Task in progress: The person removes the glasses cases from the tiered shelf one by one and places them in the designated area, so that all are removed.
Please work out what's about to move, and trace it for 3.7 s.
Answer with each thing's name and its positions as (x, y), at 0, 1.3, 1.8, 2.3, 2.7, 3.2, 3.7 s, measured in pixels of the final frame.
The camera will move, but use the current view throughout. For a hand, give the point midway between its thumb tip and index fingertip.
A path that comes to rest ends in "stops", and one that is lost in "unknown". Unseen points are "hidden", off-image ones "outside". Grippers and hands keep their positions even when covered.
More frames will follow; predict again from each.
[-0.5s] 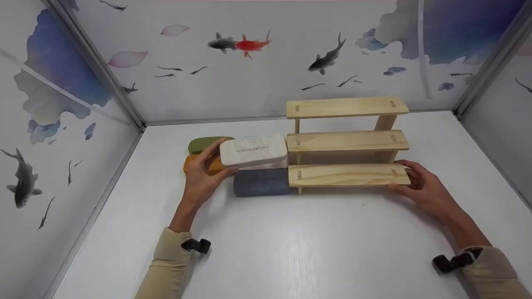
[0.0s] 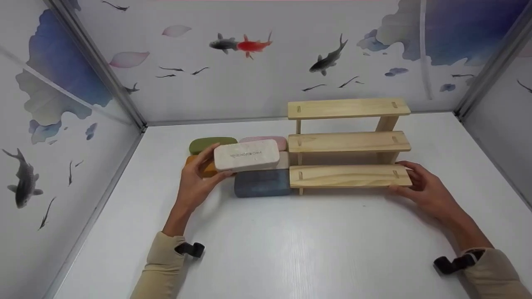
off-white glasses case: (247, 155) (218, 168) (208, 171) (202, 174) (203, 178) (204, 183) (206, 184)
left hand: (229, 159) (203, 171) (193, 173) (188, 176) (187, 179) (189, 181) (191, 185)

